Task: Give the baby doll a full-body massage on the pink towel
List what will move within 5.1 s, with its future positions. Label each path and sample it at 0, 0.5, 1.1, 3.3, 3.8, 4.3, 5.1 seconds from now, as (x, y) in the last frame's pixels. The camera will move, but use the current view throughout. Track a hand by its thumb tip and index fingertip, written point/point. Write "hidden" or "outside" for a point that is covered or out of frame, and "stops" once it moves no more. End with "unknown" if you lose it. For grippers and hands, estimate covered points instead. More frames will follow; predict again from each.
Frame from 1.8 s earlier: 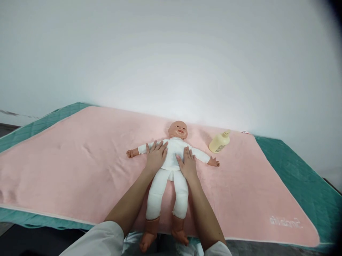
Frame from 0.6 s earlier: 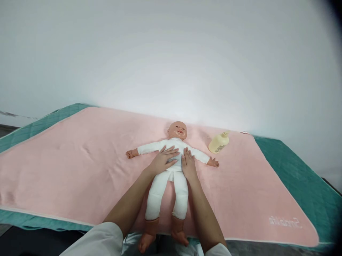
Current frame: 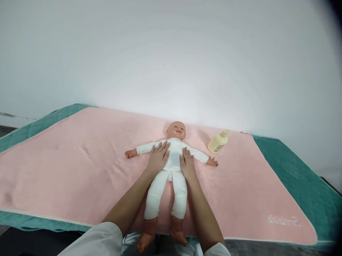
right hand: (181, 155)/(182, 149) (189, 153)/(191, 147) (186, 158)/(179, 157) unknown

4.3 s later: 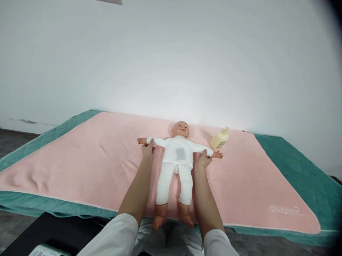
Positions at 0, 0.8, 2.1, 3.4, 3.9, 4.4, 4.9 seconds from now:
right hand: (206, 150)/(207, 152) (192, 150)/(193, 145) (191, 152)/(191, 147) unknown

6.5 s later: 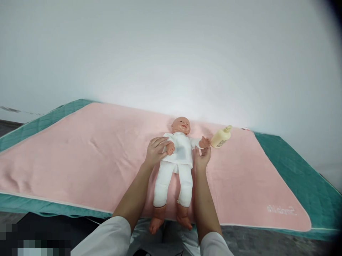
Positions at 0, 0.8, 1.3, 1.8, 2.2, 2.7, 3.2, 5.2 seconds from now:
left hand: (172, 151)/(170, 143) (140, 135)/(144, 138) (147, 136)/(145, 137) (151, 136)/(145, 133) (163, 141)/(159, 135) (171, 147)/(174, 141) (173, 149)/(178, 145) (155, 137)/(149, 128)
right hand: (197, 147)/(203, 141) (195, 133)/(196, 131) unknown

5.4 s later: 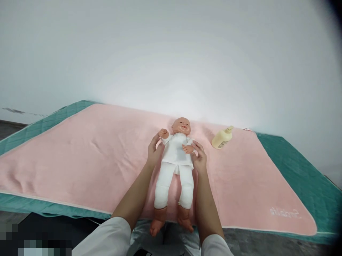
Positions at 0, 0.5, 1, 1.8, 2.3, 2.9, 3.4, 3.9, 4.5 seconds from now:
left hand: (164, 142)/(162, 133) (170, 150)/(178, 146) (170, 151)/(179, 146) (152, 137)/(149, 133) unknown
right hand: (193, 152)/(192, 145) (190, 154)/(184, 149) (191, 155)/(184, 149) (200, 148)/(207, 142) (207, 148)/(209, 147) (208, 150)/(210, 148) (194, 152)/(199, 144) (189, 157)/(185, 150) (189, 156)/(184, 151)

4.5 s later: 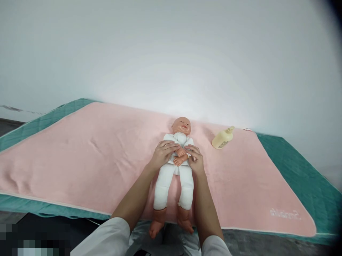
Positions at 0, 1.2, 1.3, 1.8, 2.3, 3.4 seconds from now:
left hand: (174, 150)/(180, 147) (148, 138)/(143, 133) (147, 138)/(143, 134) (145, 140)/(143, 137) (159, 139)/(154, 130) (175, 153)/(181, 146)
right hand: (189, 156)/(184, 151) (207, 150)/(210, 147) (207, 151)/(209, 149) (207, 152)/(209, 150) (197, 151)/(202, 142) (187, 158)/(188, 144)

